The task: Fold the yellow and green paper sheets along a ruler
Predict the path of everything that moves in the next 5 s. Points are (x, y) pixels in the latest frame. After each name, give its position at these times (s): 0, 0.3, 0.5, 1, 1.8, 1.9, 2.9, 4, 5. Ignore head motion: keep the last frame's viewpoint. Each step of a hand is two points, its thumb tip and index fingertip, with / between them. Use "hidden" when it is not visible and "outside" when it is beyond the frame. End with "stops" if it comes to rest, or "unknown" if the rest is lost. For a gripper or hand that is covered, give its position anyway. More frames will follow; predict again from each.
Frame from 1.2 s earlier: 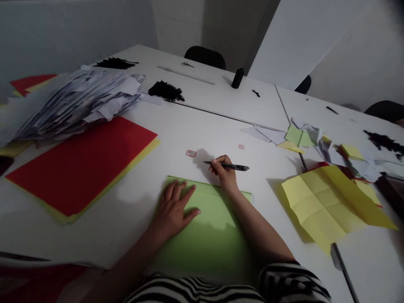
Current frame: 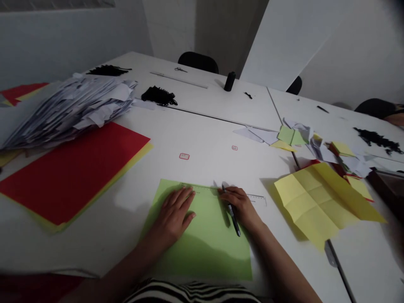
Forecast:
black pen: (232, 211) (235, 211) (235, 211) (234, 208) (234, 208) (234, 208) (234, 207) (231, 180) (231, 180)
right hand: (226, 200)/(218, 197) (229, 200)/(222, 198) (228, 200)/(222, 198) (227, 199)/(224, 195) (227, 198)/(223, 194) (227, 198)/(223, 194) (228, 198)/(223, 194) (214, 183)/(217, 184) (214, 183)/(216, 185)

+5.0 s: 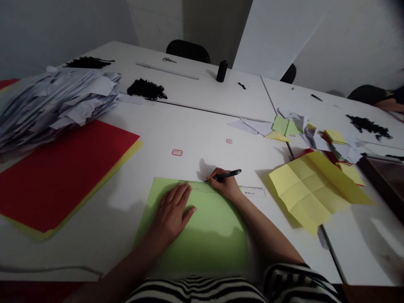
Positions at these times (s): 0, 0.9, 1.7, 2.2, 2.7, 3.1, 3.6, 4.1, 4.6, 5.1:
green paper sheet: hidden (193, 221) (184, 226) stops
black pen: (225, 175) (217, 204) (232, 204) (233, 204) (232, 204) (232, 204) (237, 202) (247, 198) stops
clear plastic ruler: hidden (222, 188) (241, 194) (239, 194) stops
right hand: (208, 179)/(211, 181) (211, 194)/(202, 193) (227, 195)/(221, 191) (225, 195)/(222, 191) (225, 195)/(222, 191) (226, 195)/(221, 190) (229, 194)/(227, 188) (240, 188)/(236, 183) stops

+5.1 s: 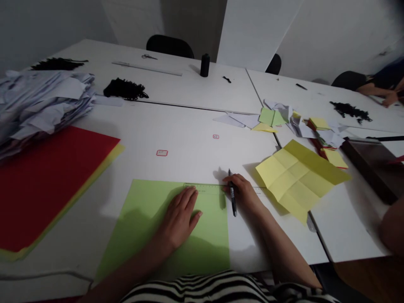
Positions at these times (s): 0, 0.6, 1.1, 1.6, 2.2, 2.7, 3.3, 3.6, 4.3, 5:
green paper sheet: (172, 230) (171, 230) (171, 228) (171, 229) (171, 229) (172, 232) (172, 215) (162, 193) (156, 225) (155, 213)
black pen: (232, 194) (243, 178) (229, 172) (228, 172) (228, 172) (226, 198) (219, 186) (220, 169) (203, 191) (209, 186)
clear plastic ruler: (225, 190) (225, 190) (224, 190) (224, 190) (224, 190) (224, 194) (229, 182) (218, 163) (214, 181) (213, 175)
right hand: (225, 187)/(223, 182) (225, 177)/(221, 175) (212, 177)/(219, 179) (212, 178)/(219, 179) (212, 177)/(219, 179) (215, 193)/(208, 187) (221, 181)/(211, 173) (222, 168)/(215, 160) (206, 184)/(197, 179) (209, 179)/(202, 175)

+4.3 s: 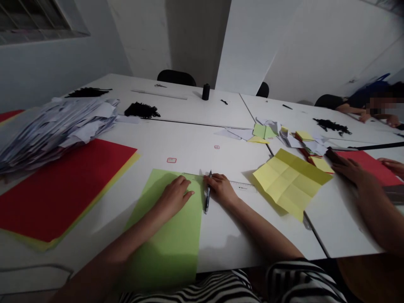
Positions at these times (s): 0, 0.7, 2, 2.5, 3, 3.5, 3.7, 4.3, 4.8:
green paper sheet: (169, 219) (168, 209) (169, 212) stops
black pen: (208, 192) (213, 187) stops
right hand: (210, 186)/(203, 181) (213, 181)/(207, 177) stops

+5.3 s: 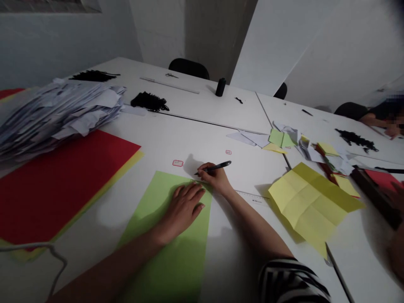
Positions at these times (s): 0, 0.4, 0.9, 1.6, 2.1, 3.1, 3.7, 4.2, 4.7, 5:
green paper sheet: (170, 231) (171, 230) (171, 230) (171, 230) (169, 235) (199, 234) (198, 225) stops
black pen: (214, 167) (211, 169) (210, 170) (222, 163) (233, 208) (213, 193) (214, 196) (215, 194) stops
clear plastic ruler: (232, 193) (230, 192) (230, 192) (230, 193) (231, 195) (213, 178) stops
left hand: (201, 203)/(206, 192) (202, 203)/(206, 192) (202, 203)/(206, 192) (201, 204)/(206, 192) (200, 204)/(204, 190) (198, 210)/(202, 203) (195, 200)/(194, 183) stops
right hand: (199, 171)/(199, 171) (196, 174)/(201, 176) (196, 175)/(201, 177) (207, 161)/(209, 165) (228, 200)/(218, 194) (211, 183)/(204, 180) (209, 186)/(203, 182) (210, 184)/(205, 181) stops

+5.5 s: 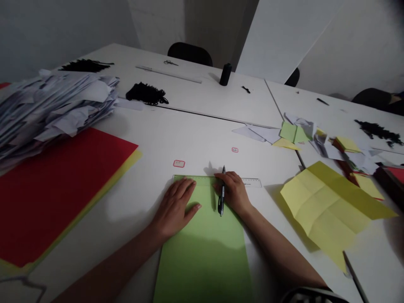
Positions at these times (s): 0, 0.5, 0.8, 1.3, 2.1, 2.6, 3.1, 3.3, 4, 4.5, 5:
black pen: (223, 192) (223, 191) (223, 191) (223, 192) (223, 191) (235, 184) (246, 182) (248, 182) stops
right hand: (217, 184)/(215, 176) (217, 184)/(215, 176) (217, 185)/(215, 175) (217, 185)/(215, 175) (217, 184)/(215, 176) (230, 175)/(227, 168) (240, 169)/(239, 163) stops

